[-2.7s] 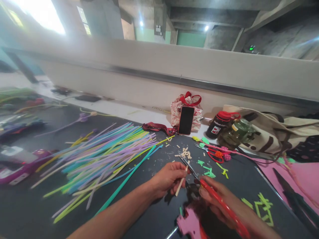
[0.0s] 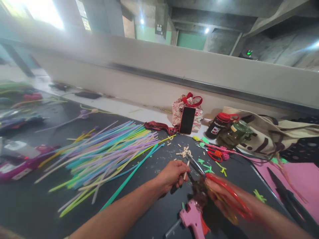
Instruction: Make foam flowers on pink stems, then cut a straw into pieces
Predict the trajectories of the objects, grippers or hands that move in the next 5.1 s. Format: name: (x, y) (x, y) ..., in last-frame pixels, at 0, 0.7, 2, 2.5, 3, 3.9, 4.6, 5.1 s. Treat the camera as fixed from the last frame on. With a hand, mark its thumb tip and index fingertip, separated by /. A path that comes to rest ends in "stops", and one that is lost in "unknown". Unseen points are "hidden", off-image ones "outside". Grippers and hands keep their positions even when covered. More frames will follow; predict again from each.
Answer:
red and yellow scissors: (210, 181) (207, 179) (206, 179) (208, 180) (213, 173) (214, 173) stops
left hand: (190, 170)/(190, 172) (191, 173)/(190, 175) (188, 169)/(187, 171) (191, 171)/(190, 174) (178, 151)/(177, 152) (171, 138)/(171, 135) (179, 138)/(179, 137) (179, 139)/(181, 137)
right hand: (205, 180)/(207, 187) (199, 178)/(202, 182) (199, 178)/(198, 179) (202, 180)/(202, 184) (207, 172)/(206, 174) (212, 168)/(206, 170) stops

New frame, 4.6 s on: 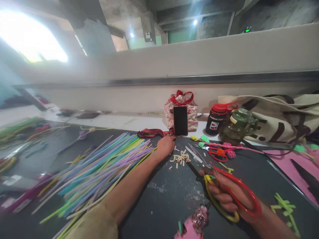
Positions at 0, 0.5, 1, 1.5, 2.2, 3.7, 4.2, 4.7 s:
red and yellow scissors: (215, 179) (214, 178) (215, 176) (216, 179) (244, 162) hidden hidden (219, 179)
left hand: (174, 141)/(176, 140) (174, 142)/(178, 139) (181, 141)/(184, 139) (178, 145)/(182, 147) (204, 156)/(207, 157) (189, 170)/(189, 165) (174, 200)/(179, 197) (183, 179)/(184, 176)
right hand: (212, 173)/(205, 174) (212, 173)/(204, 175) (213, 173)/(204, 174) (215, 175)/(206, 176) (248, 161)/(236, 163) unknown

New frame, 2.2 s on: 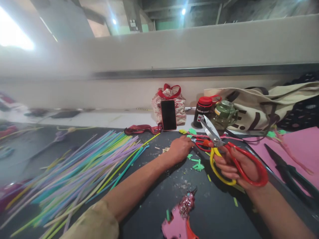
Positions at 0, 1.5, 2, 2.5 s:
red and yellow scissors: (224, 150) hidden hidden (203, 168)
left hand: (191, 148)/(194, 148) (176, 162)/(177, 157) (162, 192)/(167, 189) (171, 172)/(172, 169)

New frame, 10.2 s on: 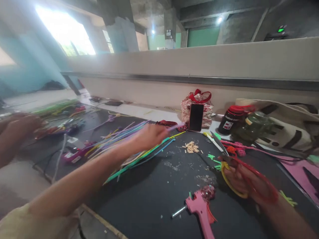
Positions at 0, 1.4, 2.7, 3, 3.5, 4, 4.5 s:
pink glue gun: (199, 204) (199, 204) (199, 204) (200, 206) (200, 207) (196, 211) (190, 216)
purple straw: (167, 131) (174, 164) (173, 166) (171, 163) (172, 166) (171, 161) (170, 160)
purple straw: (167, 132) (175, 164) (173, 166) (172, 163) (173, 166) (172, 161) (171, 161)
left hand: (166, 132)/(165, 137) (182, 138)/(182, 142) (180, 138)/(179, 142) stops

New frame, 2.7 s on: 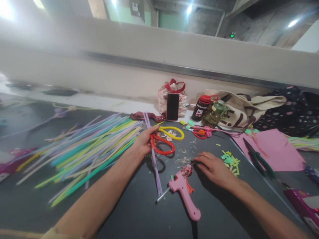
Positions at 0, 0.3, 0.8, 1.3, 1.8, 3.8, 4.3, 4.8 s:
red and yellow scissors: (157, 137) (155, 136) (156, 136) (154, 137) (154, 138) (147, 136) (157, 138) (188, 138)
pink glue gun: (181, 184) (181, 184) (181, 185) (178, 189) (174, 195) stops
purple straw: (154, 156) (152, 153) (153, 156) (151, 152) (151, 152) (151, 154) (153, 156) (165, 152)
purple straw: (155, 156) (153, 153) (154, 156) (152, 152) (151, 152) (150, 154) (153, 155) (166, 152)
left hand: (159, 128)/(159, 132) (157, 127)/(156, 132) (158, 128)/(158, 133) (157, 127)/(157, 132) (157, 127)/(157, 131) (153, 127)/(154, 132) (161, 128)/(161, 137) (182, 128)/(182, 132)
right hand: (201, 164)/(194, 161) (189, 199)/(194, 194) (191, 210)/(192, 206) unknown

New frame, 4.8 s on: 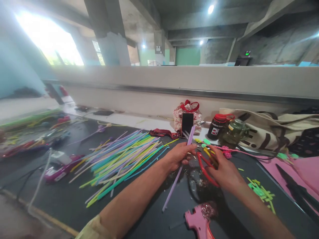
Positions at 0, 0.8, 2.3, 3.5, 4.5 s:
red and yellow scissors: (202, 157) (222, 177) (221, 166) stops
purple straw: (180, 169) (155, 181) (174, 187) (178, 184) (188, 183)
purple straw: (181, 169) (158, 175) (160, 159) stops
left hand: (196, 146)/(196, 151) (177, 161)/(180, 165) (199, 161)/(199, 165) (198, 162)/(197, 165) (199, 162)/(199, 165)
right hand: (208, 166)/(208, 147) (228, 184)/(229, 171) (207, 158)/(201, 154) (203, 160)/(200, 161) (200, 159)/(199, 160)

